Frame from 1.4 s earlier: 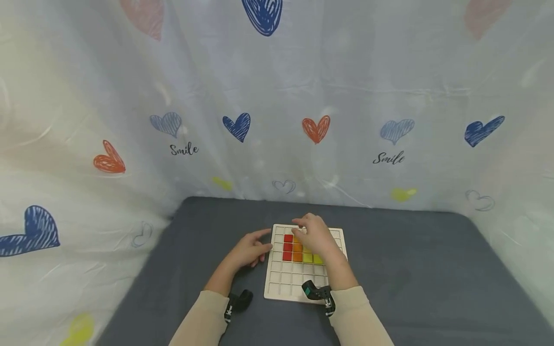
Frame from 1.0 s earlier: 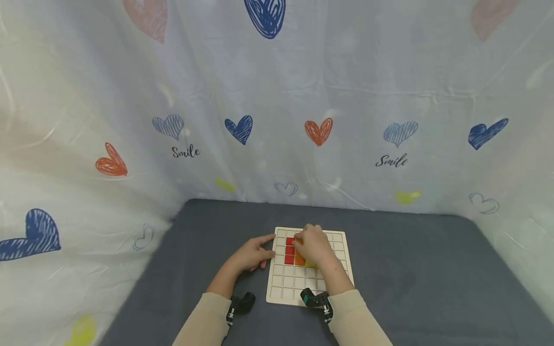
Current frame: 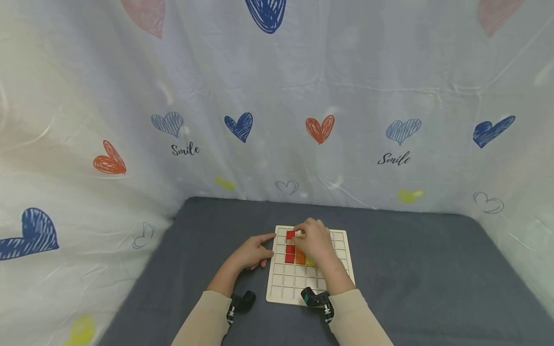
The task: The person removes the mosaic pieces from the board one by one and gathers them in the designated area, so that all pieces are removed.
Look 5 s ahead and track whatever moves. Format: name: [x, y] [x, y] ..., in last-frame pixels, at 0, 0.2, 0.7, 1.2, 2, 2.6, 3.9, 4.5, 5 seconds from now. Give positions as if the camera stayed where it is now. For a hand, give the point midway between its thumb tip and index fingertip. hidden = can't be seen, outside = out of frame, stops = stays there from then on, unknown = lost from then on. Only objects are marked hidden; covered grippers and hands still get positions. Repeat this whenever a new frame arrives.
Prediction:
red square tile: [291, 235] [295, 229] [303, 224] [323, 220] [356, 228] [359, 244] stops
right hand: [291, 235] [295, 230] [305, 226] [325, 221] [358, 229] [363, 244] [342, 219] [306, 224] [299, 238]

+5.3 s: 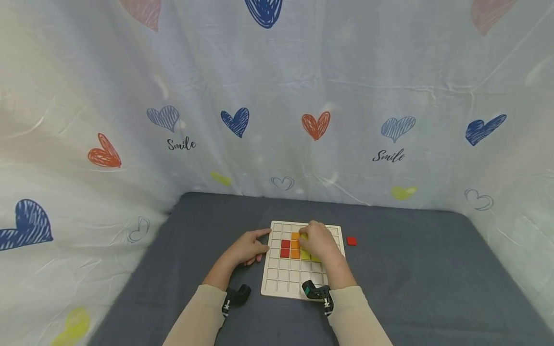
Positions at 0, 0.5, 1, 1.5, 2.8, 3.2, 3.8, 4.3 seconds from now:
orange square tile: [295, 236] [295, 235] [291, 226] [297, 216] [363, 215] [370, 229] [364, 241] [365, 241]
right hand: [297, 236] [296, 234] [291, 227] [298, 217] [366, 216] [373, 231] [369, 243] [367, 229]

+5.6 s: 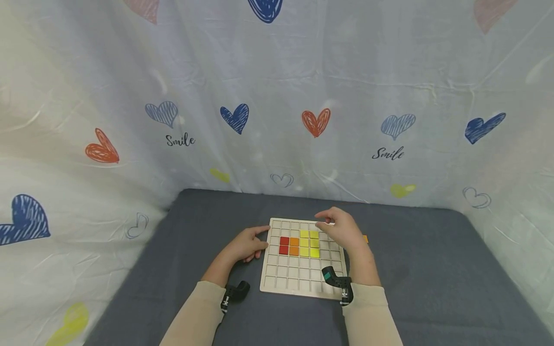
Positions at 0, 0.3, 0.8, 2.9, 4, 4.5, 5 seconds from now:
yellow square tile: [304, 234] [304, 234] [304, 233] [358, 212] [376, 239] stops
right hand: [314, 221] [305, 231] [304, 233] [360, 213] [382, 240] [379, 232] [357, 215]

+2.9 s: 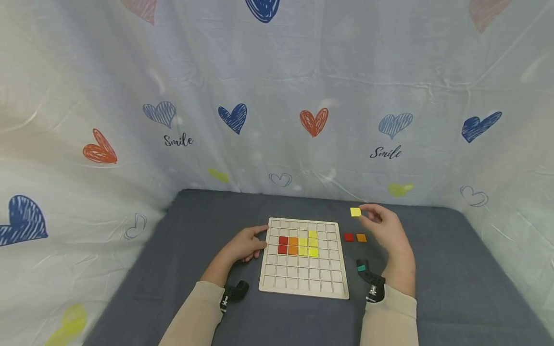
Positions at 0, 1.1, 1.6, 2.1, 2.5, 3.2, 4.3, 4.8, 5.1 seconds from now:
yellow square tile: [356, 211] [375, 238] stops
yellow square tile: [313, 234] [313, 234] [313, 234] [313, 234] [313, 234] [313, 234] [312, 231] [315, 221] [327, 217]
right hand: [358, 212] [380, 239] [377, 230] [356, 214] [334, 214] [315, 230] [312, 230] [316, 222] [329, 217]

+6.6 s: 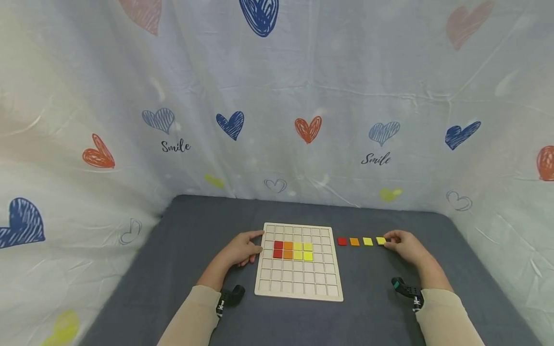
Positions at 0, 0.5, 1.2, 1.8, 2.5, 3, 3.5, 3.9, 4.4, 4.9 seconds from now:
red square tile: [279, 245] [279, 245] [279, 245] [279, 245] [279, 245] [279, 245] [278, 244] [278, 244] [288, 228] [312, 220]
right hand: [384, 241] [384, 241] [358, 219] [311, 221] [281, 238] [280, 245] [279, 245] [279, 243] [290, 230] [314, 224]

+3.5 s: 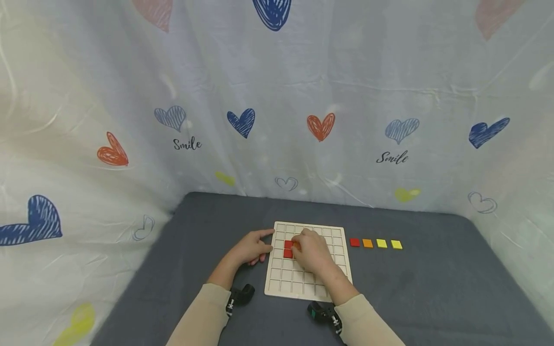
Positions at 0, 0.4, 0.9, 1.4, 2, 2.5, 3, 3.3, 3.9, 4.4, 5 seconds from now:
red square tile: [288, 244] [288, 243] [299, 228] [324, 221] [358, 228] [359, 252] stops
right hand: [289, 244] [290, 243] [300, 230] [325, 224] [359, 230] [361, 252] [360, 254] [361, 242] [333, 226] [302, 237] [298, 247]

